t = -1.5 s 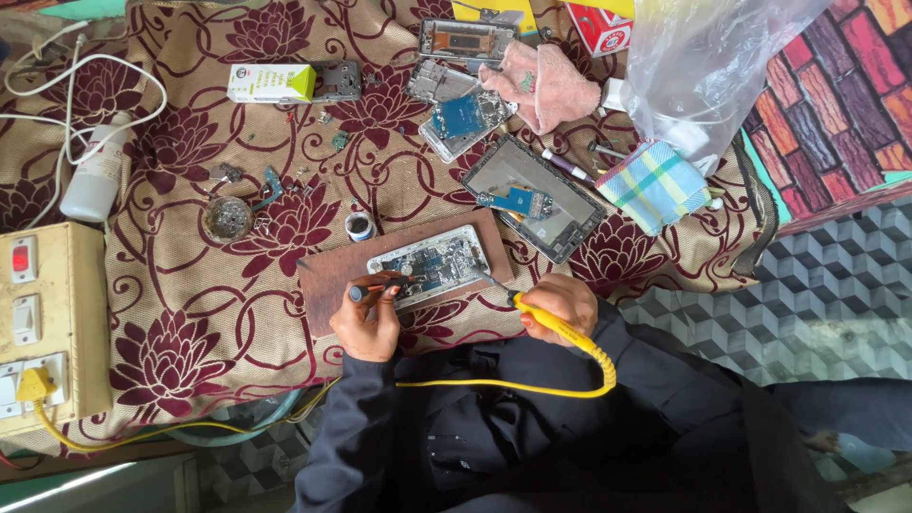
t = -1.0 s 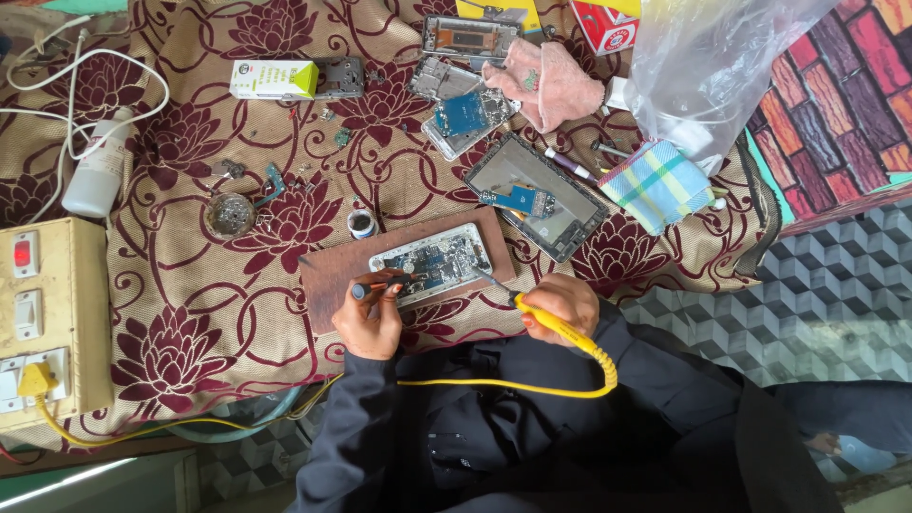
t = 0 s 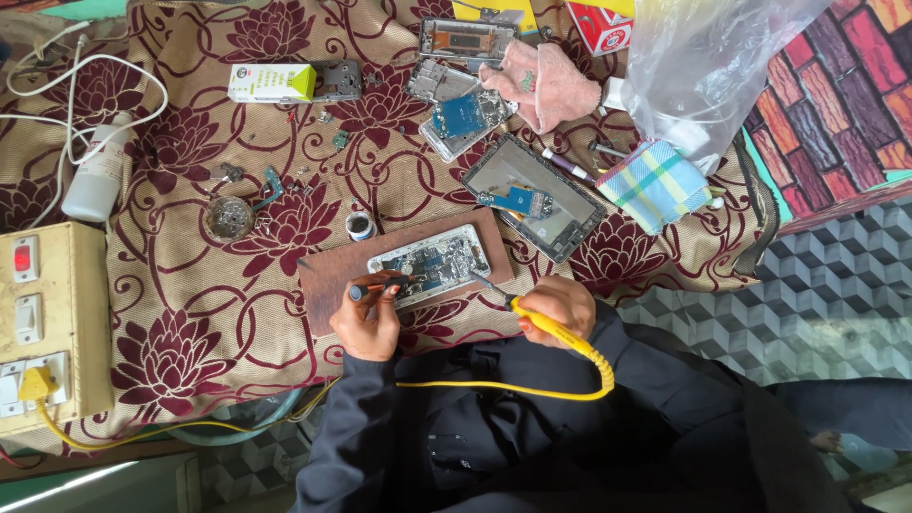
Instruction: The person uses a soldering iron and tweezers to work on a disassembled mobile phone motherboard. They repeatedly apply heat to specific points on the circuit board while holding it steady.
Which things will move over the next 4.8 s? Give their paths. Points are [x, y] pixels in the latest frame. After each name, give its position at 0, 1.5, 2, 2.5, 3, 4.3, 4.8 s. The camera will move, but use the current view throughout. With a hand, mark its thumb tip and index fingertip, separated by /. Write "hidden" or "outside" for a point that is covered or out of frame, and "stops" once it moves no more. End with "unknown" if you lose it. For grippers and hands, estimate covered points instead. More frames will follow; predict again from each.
yellow soldering iron: [544, 323] [545, 314] [535, 262] [539, 261] [538, 276] [532, 288] [534, 290]
small screwdriver with grey cap: [369, 291] [370, 292] [375, 295] [380, 301] [388, 310] stops
left hand: [390, 283]/[382, 277] [390, 285]/[383, 276] [392, 290]/[386, 285] [393, 295]/[388, 290] stops
right hand: [516, 321]/[523, 300] [518, 313]/[526, 292] [511, 258]/[516, 254] [508, 255]/[522, 255] [505, 270]/[518, 267] stops

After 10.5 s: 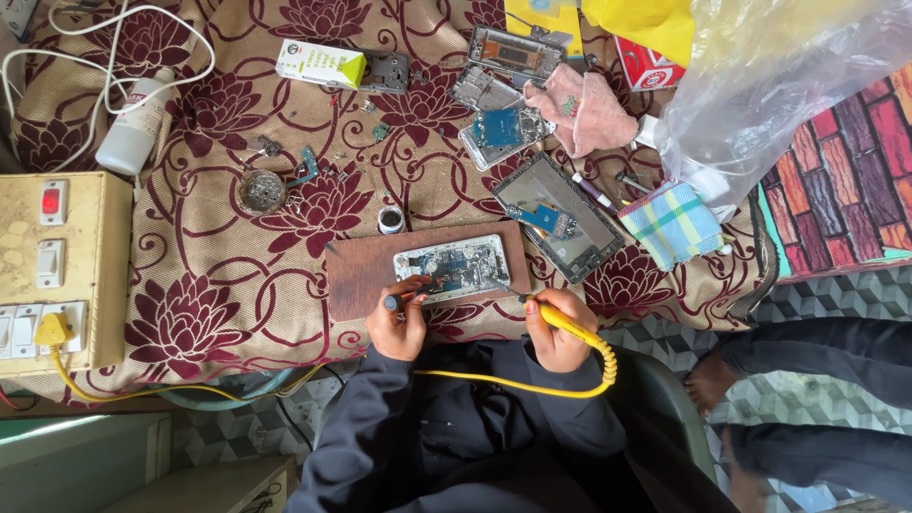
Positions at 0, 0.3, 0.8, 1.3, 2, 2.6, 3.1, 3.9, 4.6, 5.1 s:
yellow soldering iron: [553, 315] [556, 314] [559, 314] [555, 312] [565, 305] [578, 290] [575, 294] [566, 301] [555, 311] [555, 312]
right hand: [528, 299]/[540, 295] [533, 295]/[544, 292] [534, 298]/[545, 294] [530, 295]/[540, 288] [541, 289]/[548, 286] [558, 274]/[564, 275] [554, 280]/[560, 279] [543, 287]/[552, 282] [530, 293]/[540, 289] [532, 294]/[543, 289]

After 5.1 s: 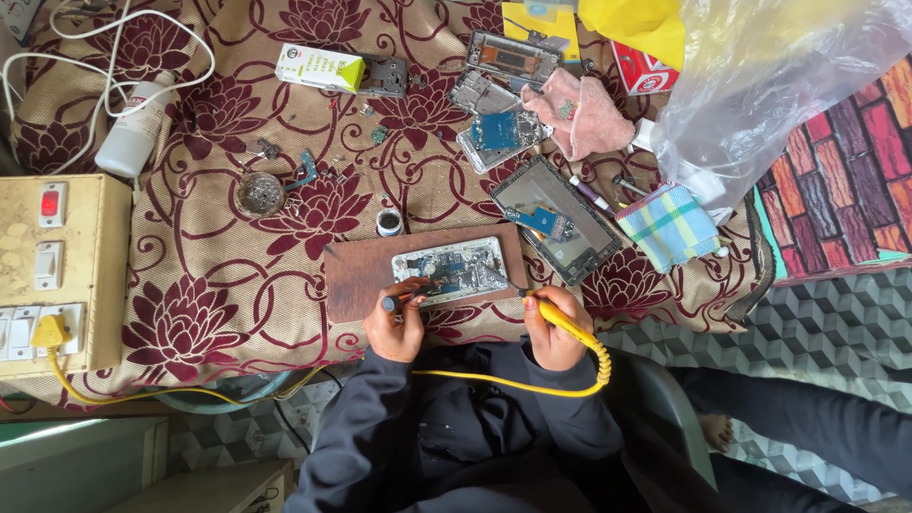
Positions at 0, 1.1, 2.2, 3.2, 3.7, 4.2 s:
yellow soldering iron: [551, 313] [548, 317] [549, 314] [551, 315] [555, 319] [650, 282]
right hand: [529, 295]/[539, 291] [526, 299]/[538, 294] [525, 296]/[537, 292] [526, 297]/[537, 292] [532, 298]/[544, 294] [621, 261]/[626, 258]

